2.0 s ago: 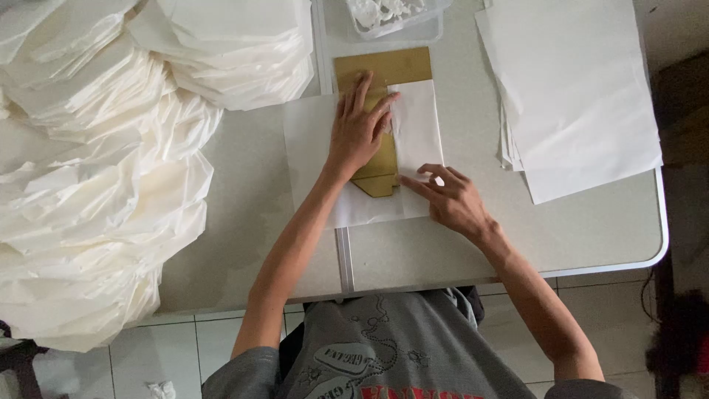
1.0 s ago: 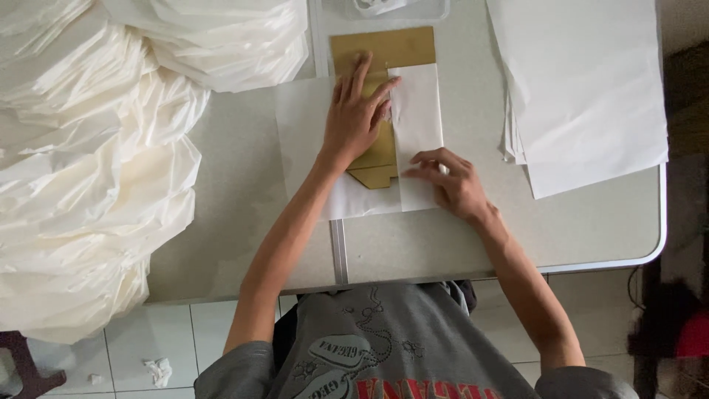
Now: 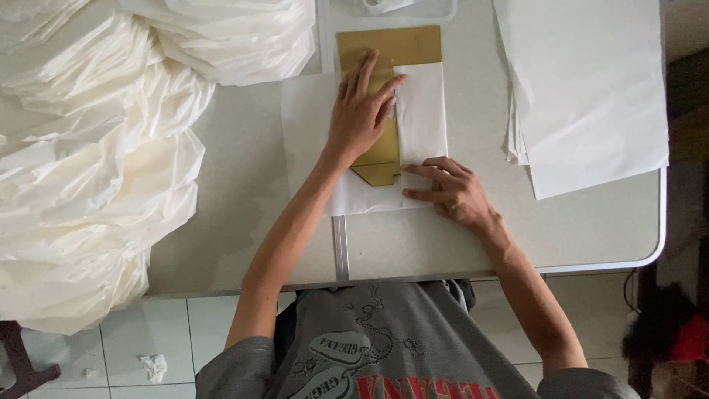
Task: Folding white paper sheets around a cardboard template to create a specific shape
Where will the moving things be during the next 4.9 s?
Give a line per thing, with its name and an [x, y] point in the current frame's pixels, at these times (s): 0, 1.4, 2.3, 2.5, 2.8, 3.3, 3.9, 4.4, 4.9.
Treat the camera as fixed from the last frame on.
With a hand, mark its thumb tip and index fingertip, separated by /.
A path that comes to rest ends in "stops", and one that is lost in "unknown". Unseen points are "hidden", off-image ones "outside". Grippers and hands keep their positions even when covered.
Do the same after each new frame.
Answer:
right hand: [438, 187]/[403, 191] [434, 172]/[414, 184] [388, 10]/outside [398, 18]/outside [423, 106]/[419, 98] [439, 183]/[414, 189] [440, 190]/[410, 192] [438, 187]/[406, 194] [440, 179]/[405, 184]

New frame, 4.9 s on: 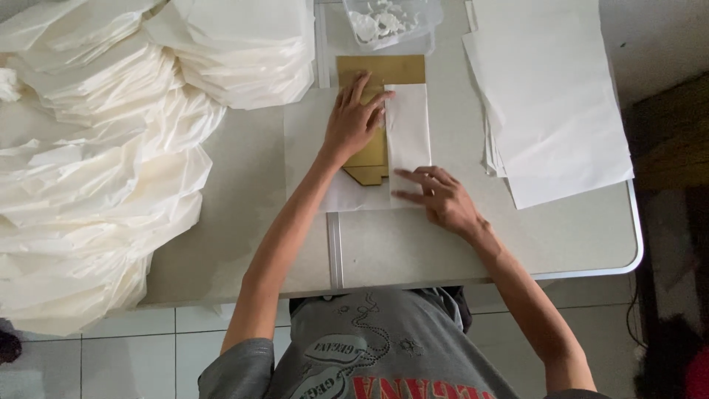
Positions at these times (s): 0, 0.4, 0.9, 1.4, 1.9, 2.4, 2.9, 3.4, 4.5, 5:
white paper sheet: [370, 149] [371, 148] [368, 149] [373, 150] [382, 144] [384, 145] [381, 148] [381, 145] [382, 145] [370, 145]
left hand: [379, 109]/[391, 93] [379, 109]/[390, 95] [346, 112]/[345, 97] [330, 137]/[313, 115] [337, 132]/[316, 56] [310, 107]/[305, 77] [335, 138]/[326, 99] [368, 139]/[340, 101] [352, 70]/[354, 69] [322, 129]/[319, 99]
right hand: [426, 188]/[394, 191] [416, 191]/[389, 202] [404, 127]/[407, 85] [403, 127]/[400, 89] [405, 126]/[400, 89] [410, 129]/[405, 95] [388, 143]/[394, 107] [401, 139]/[401, 105] stops

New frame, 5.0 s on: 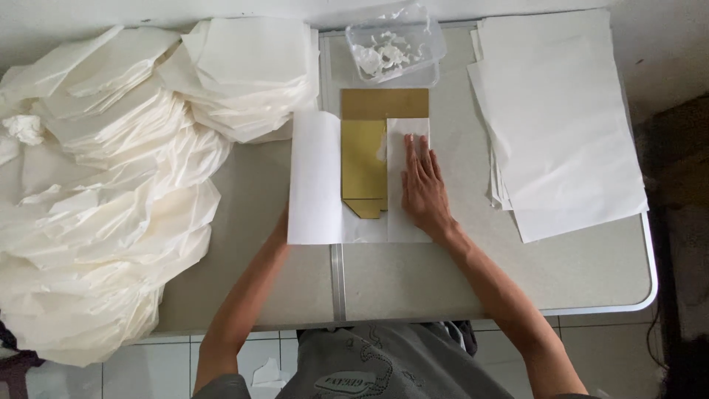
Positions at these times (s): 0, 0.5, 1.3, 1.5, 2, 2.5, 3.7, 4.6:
white paper sheet: [374, 181] [386, 180] stops
left hand: [327, 167]/[324, 137] [356, 181]/[349, 143] [408, 140]/[389, 110] [398, 128]/[385, 112] [399, 118]/[381, 118] [396, 119]/[376, 114] [385, 111]/[372, 115] [389, 119]/[378, 117]
right hand: [407, 172]/[408, 139] [406, 173]/[408, 140] [406, 174]/[409, 141] [403, 172]/[419, 133] [390, 128]/[432, 65] [391, 122]/[440, 60] [388, 117]/[445, 58] [391, 122]/[437, 75]

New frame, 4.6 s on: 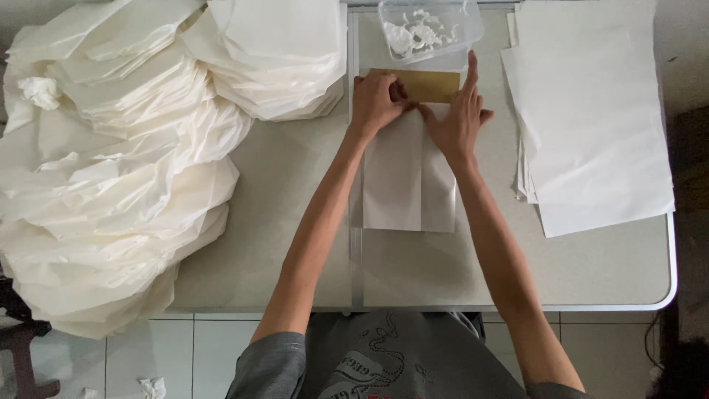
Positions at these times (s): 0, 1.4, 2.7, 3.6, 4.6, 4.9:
left hand: [416, 102]/[404, 99] [399, 101]/[401, 97] [397, 182]/[405, 169] [377, 185]/[384, 183] [390, 232]/[379, 186] [393, 225]/[376, 188]
right hand: [418, 106]/[472, 57] [362, 157]/[398, 96] [441, 191]/[451, 142] [460, 200]/[444, 147] [428, 231]/[428, 177] [432, 219]/[421, 165]

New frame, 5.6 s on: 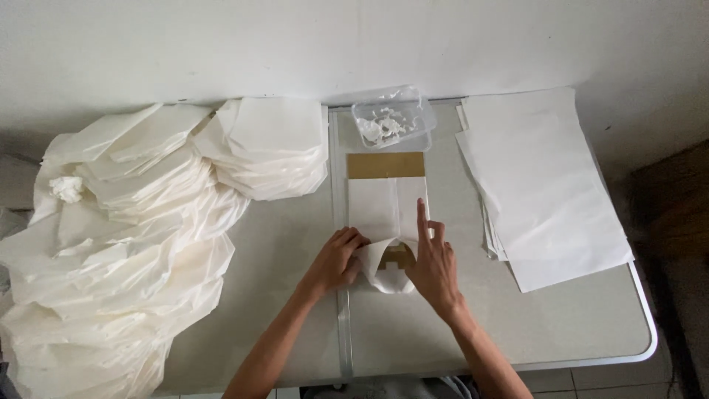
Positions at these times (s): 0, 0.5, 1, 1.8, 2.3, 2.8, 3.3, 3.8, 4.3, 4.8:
left hand: [359, 258]/[369, 249] [365, 246]/[364, 245] [402, 257]/[401, 242] [375, 231]/[380, 218] [359, 253]/[353, 247] [368, 237]/[366, 218] [390, 219]/[376, 219] [389, 217]/[376, 218] [365, 244]/[372, 207] [364, 261]/[376, 210]
right hand: [404, 250]/[422, 201] [420, 281]/[430, 199] [423, 261]/[416, 215] [417, 254]/[419, 216] [416, 246]/[415, 220] [407, 231]/[419, 200] [403, 230]/[416, 185] [422, 239]/[420, 201] [395, 221]/[411, 187] [395, 224]/[411, 188]

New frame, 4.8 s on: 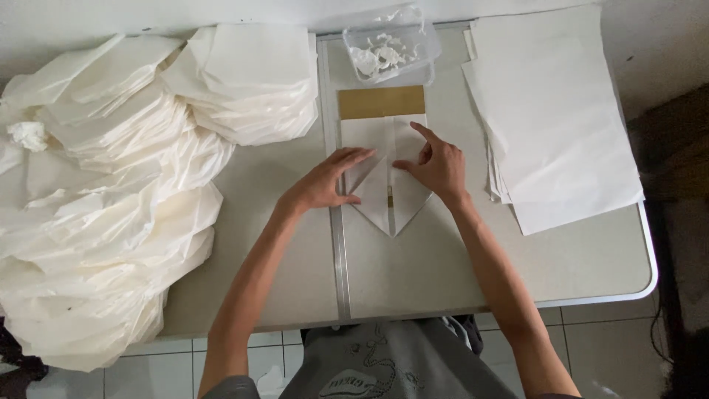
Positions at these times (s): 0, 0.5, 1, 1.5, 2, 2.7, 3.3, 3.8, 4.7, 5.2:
left hand: [362, 206]/[374, 150] [389, 161]/[383, 132] [368, 177]/[380, 129] [386, 179]/[381, 120] [379, 178]/[379, 125] [389, 155]/[381, 137] [394, 159]/[389, 153] [390, 160]/[388, 162] [395, 154]/[391, 154] [394, 158]/[390, 156]
right hand: [395, 166]/[413, 126] [400, 179]/[413, 127] [399, 167]/[414, 124] [394, 174]/[409, 124] [403, 174]/[414, 121] [392, 158]/[411, 122] [400, 135]/[401, 121] [358, 89]/[368, 55] [409, 155]/[399, 154] [409, 154]/[403, 143]

